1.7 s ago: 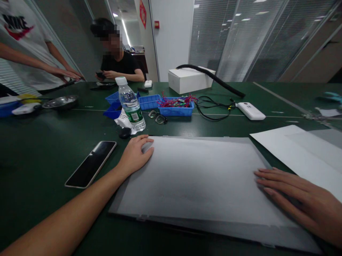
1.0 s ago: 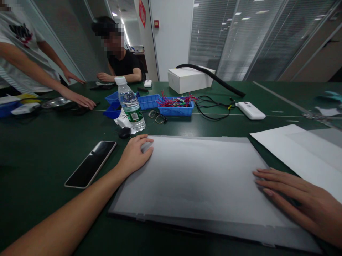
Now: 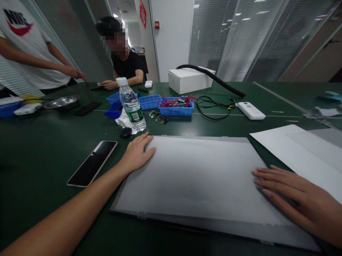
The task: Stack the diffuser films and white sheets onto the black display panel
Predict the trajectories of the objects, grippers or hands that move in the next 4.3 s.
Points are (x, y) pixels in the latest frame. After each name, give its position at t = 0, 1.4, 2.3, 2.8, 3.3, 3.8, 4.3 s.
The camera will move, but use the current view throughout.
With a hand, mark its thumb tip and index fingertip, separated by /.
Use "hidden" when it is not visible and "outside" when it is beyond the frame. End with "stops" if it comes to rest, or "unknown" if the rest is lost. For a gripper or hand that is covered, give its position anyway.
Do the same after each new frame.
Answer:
black display panel: (198, 181) (198, 181) (198, 181) (198, 181) (199, 181) (199, 174) (202, 173)
translucent diffuser film: (202, 182) (199, 180) (199, 180) (200, 180) (199, 181) (199, 174) (202, 173)
left hand: (154, 147)/(153, 137) (153, 147)/(153, 139) (157, 150)/(154, 138) (158, 151)/(155, 139) (157, 151)/(155, 139) (147, 143)/(149, 140) (150, 146)/(152, 141)
right hand: (271, 198)/(253, 182) (268, 241)/(243, 196) (271, 246)/(244, 194) (272, 243)/(244, 196) (271, 242)/(244, 196) (269, 225)/(248, 193) (270, 198)/(256, 169)

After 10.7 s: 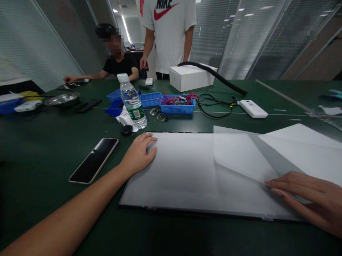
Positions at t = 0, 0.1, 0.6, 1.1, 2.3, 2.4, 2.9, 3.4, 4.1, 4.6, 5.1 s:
translucent diffuser film: (258, 158) (258, 158) (258, 158) (257, 158) (253, 164) (252, 164) (251, 166) (239, 167) (231, 167) stops

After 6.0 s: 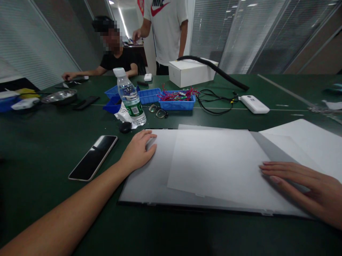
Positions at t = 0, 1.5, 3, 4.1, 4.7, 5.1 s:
translucent diffuser film: (231, 163) (231, 164) (224, 165) (215, 171) stops
right hand: (279, 185)/(263, 173) (279, 185)/(262, 174) (276, 201)/(255, 177) (275, 191)/(257, 171) (272, 184)/(259, 163) (278, 175)/(272, 162)

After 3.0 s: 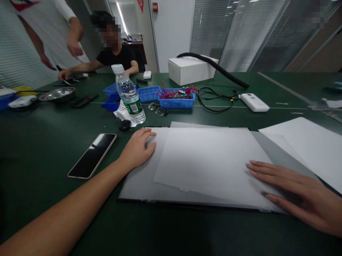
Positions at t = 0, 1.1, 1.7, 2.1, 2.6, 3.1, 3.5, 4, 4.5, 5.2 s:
translucent diffuser film: (223, 163) (214, 169) (212, 169) (211, 168) (210, 168) (209, 166) (209, 166) (209, 167) (208, 165) (205, 166)
right hand: (273, 198)/(253, 175) (273, 188)/(256, 168) (270, 181)/(258, 161) (276, 173)/(271, 160) (273, 172)/(267, 160) (273, 174)/(263, 159) (272, 176)/(262, 161) (272, 176)/(261, 160) (272, 178)/(260, 160) (271, 179)/(258, 160)

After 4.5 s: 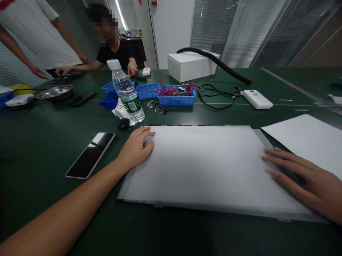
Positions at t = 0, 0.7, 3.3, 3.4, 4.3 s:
translucent diffuser film: (209, 166) (206, 167) (200, 165) stops
white sheet: (314, 144) (314, 144) hidden (284, 155) (241, 155)

